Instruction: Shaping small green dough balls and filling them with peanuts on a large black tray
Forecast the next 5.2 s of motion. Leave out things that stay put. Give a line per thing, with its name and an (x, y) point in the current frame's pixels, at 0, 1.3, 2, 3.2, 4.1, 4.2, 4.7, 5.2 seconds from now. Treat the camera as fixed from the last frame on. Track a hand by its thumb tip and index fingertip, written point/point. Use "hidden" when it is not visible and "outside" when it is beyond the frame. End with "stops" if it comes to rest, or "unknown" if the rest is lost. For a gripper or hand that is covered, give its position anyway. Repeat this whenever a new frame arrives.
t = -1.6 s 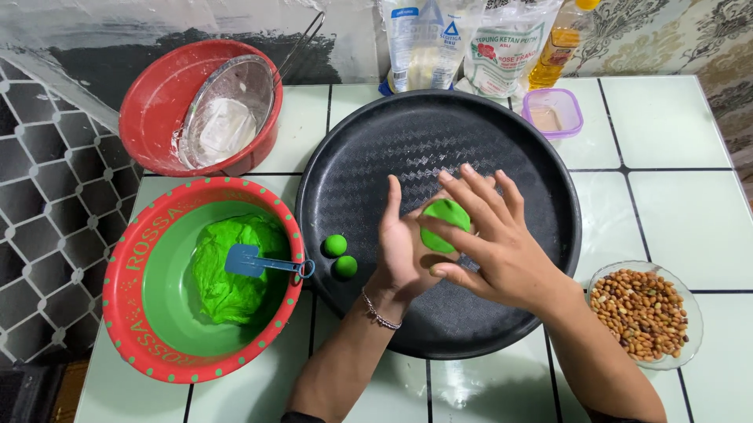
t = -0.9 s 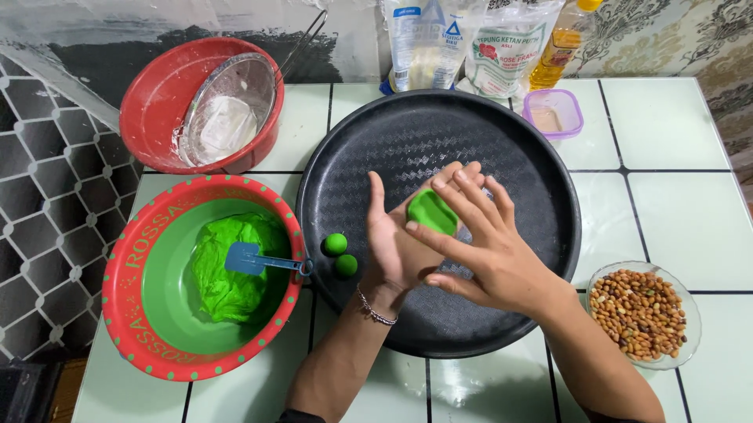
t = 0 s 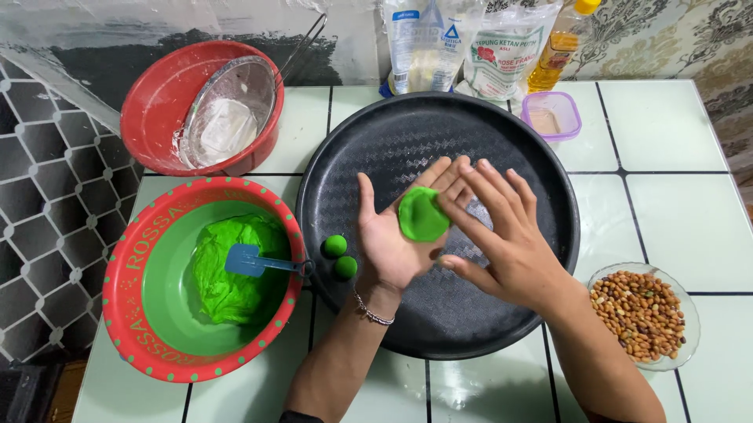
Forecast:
small piece of green dough: (424, 215) (440, 223) (432, 219) (425, 216) (427, 217) (430, 219) (443, 227) (447, 229)
left hand: (360, 173)/(448, 157) (385, 174)/(467, 168) (375, 172)/(460, 165) (362, 172)/(448, 158) (364, 172)/(453, 159) (368, 174)/(456, 161) (390, 176)/(473, 175) (390, 179)/(471, 179)
right hand: (442, 262)/(439, 201) (432, 273)/(421, 218) (434, 271)/(420, 228) (446, 262)/(439, 217) (451, 254)/(449, 214) (450, 251)/(447, 214) (449, 255)/(445, 200) (443, 260)/(432, 214)

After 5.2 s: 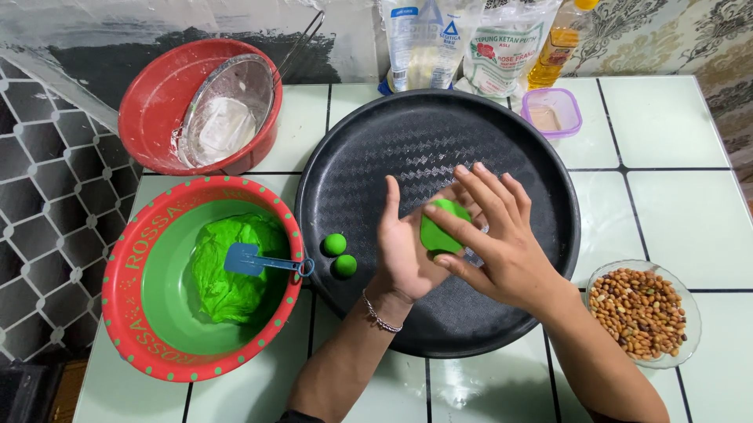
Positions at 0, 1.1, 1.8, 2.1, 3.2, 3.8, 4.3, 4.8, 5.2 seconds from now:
small piece of green dough: (445, 227) (422, 215) (439, 222) (428, 215) (428, 215) (404, 206) stops
left hand: (388, 177)/(469, 176) (360, 171)/(446, 156) (380, 175)/(465, 166) (369, 175)/(452, 160) (390, 174)/(453, 160) (397, 189)/(422, 149) (382, 172)/(425, 152) (355, 168)/(422, 151) (374, 174)/(423, 152)
right hand: (441, 258)/(430, 212) (440, 255)/(432, 209) (434, 270)/(419, 220) (430, 279)/(414, 228) (430, 275)/(415, 226) (615, 258)/(627, 246) (619, 307)/(626, 292) (638, 307)/(631, 299) (646, 294)/(635, 285)

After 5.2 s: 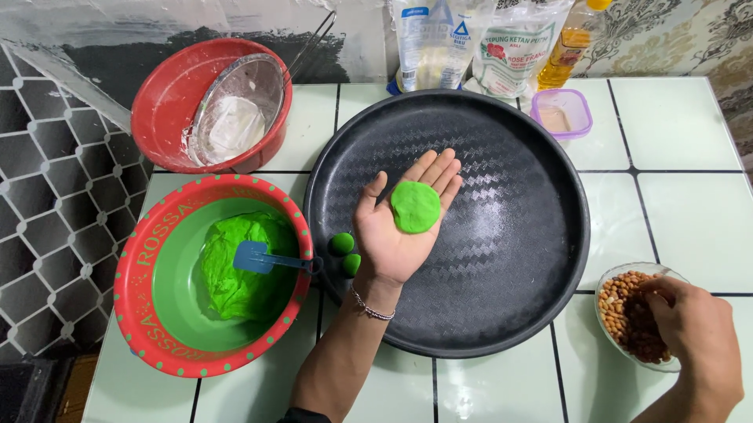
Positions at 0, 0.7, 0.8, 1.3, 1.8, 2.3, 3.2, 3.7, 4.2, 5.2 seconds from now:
small piece of green dough: (415, 207) (430, 214) (438, 218) (433, 220) (436, 221) (431, 220) (431, 221) (420, 215) stops
left hand: (384, 174)/(433, 152) (393, 175)/(454, 157) (400, 179)/(459, 164) (391, 180)/(457, 167) (398, 178)/(463, 165) (431, 194)/(450, 163) (395, 178)/(453, 162) (388, 176)/(440, 162) (382, 177)/(439, 164) (381, 174)/(446, 161)
right hand: (655, 298)/(644, 288) (635, 263)/(637, 249) (594, 253)/(588, 233) (440, 233)/(424, 222) (459, 220)/(449, 211) (626, 243)/(626, 233) (481, 239)/(467, 207) (421, 248)/(409, 221) (418, 256)/(410, 222) (429, 255)/(414, 218)

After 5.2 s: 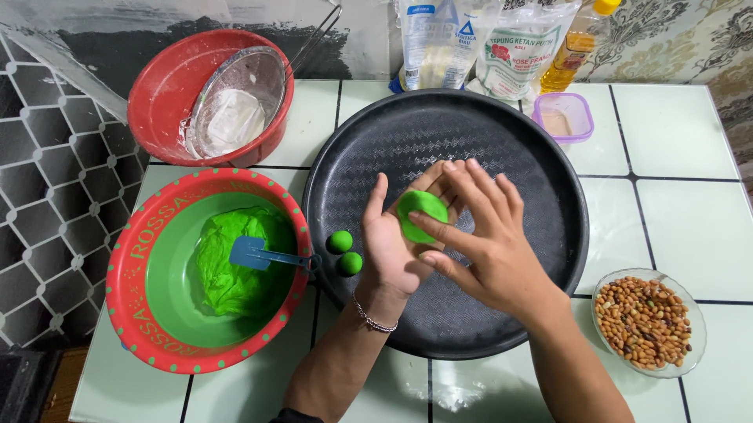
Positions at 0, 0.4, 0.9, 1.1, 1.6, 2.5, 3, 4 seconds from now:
small piece of green dough: (422, 216) (422, 218) (421, 217) (431, 221) (448, 238) (439, 229) (449, 246) (444, 239)
pinch of peanuts: hidden (424, 217) (421, 218) (430, 221) (447, 240) hidden hidden hidden
left hand: (382, 173)/(447, 162) (381, 174)/(442, 160) (391, 176)/(446, 168) (400, 175)/(459, 170) (439, 183)/(494, 208) (414, 171)/(490, 192) (444, 183)/(517, 215) (414, 178)/(496, 209)
right hand: (428, 257)/(414, 219) (439, 252)/(432, 202) (442, 249)/(437, 218) (454, 249)/(445, 234) (460, 220)/(464, 214) (461, 234)/(461, 226) (456, 234)/(464, 225) (488, 214)/(483, 207)

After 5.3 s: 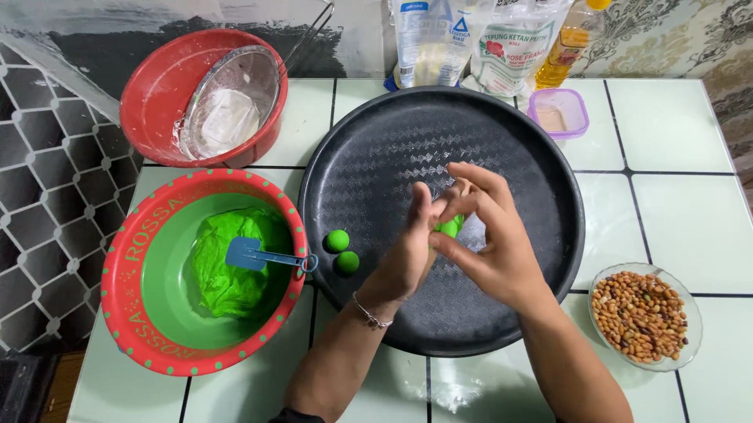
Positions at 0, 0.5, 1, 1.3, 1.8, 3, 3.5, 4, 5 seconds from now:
small piece of green dough: (449, 224) (437, 234) (464, 190) (439, 188) (448, 188) (450, 194) (457, 198) (459, 202) (459, 205)
left hand: (417, 189)/(470, 184) (385, 170)/(448, 161) (466, 203)/(478, 178) (435, 191)/(442, 170) (449, 202)/(450, 177) (453, 207)/(454, 179) (458, 209)/(462, 185) (463, 211)/(468, 187) (467, 218)/(472, 191)
right hand: (431, 238)/(441, 220) (441, 246)/(450, 232) (468, 203)/(494, 174) (458, 205)/(466, 184) (479, 200)/(479, 190) (477, 202)/(482, 191) (475, 209)/(487, 180) (485, 200)/(489, 194) (480, 197)/(482, 194)

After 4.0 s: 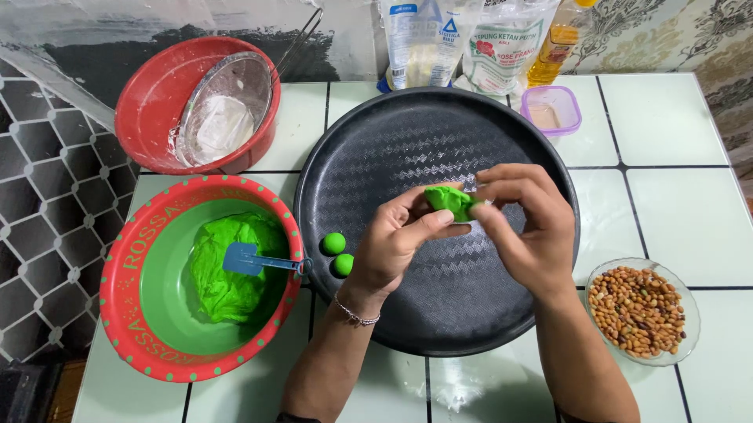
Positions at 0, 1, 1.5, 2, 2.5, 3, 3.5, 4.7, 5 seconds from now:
small piece of green dough: (449, 203) (451, 206) (455, 213) (459, 211) (463, 214) (465, 214) (465, 214) (474, 221) (467, 222)
left hand: (454, 212)/(459, 188) (459, 219)/(464, 191) (464, 225)/(470, 199) (464, 223)/(469, 198) (465, 222)/(474, 200) (466, 225)/(476, 205) (465, 223)/(475, 204) (469, 227)/(478, 211) (464, 223)/(471, 205)
right hand: (475, 201)/(479, 194) (470, 198)/(472, 195) (470, 201)/(471, 196) (461, 207)/(464, 193) (454, 211)/(461, 189) (460, 208)/(463, 203) (459, 211)/(459, 204) (459, 213)/(463, 204) (466, 211)/(471, 199)

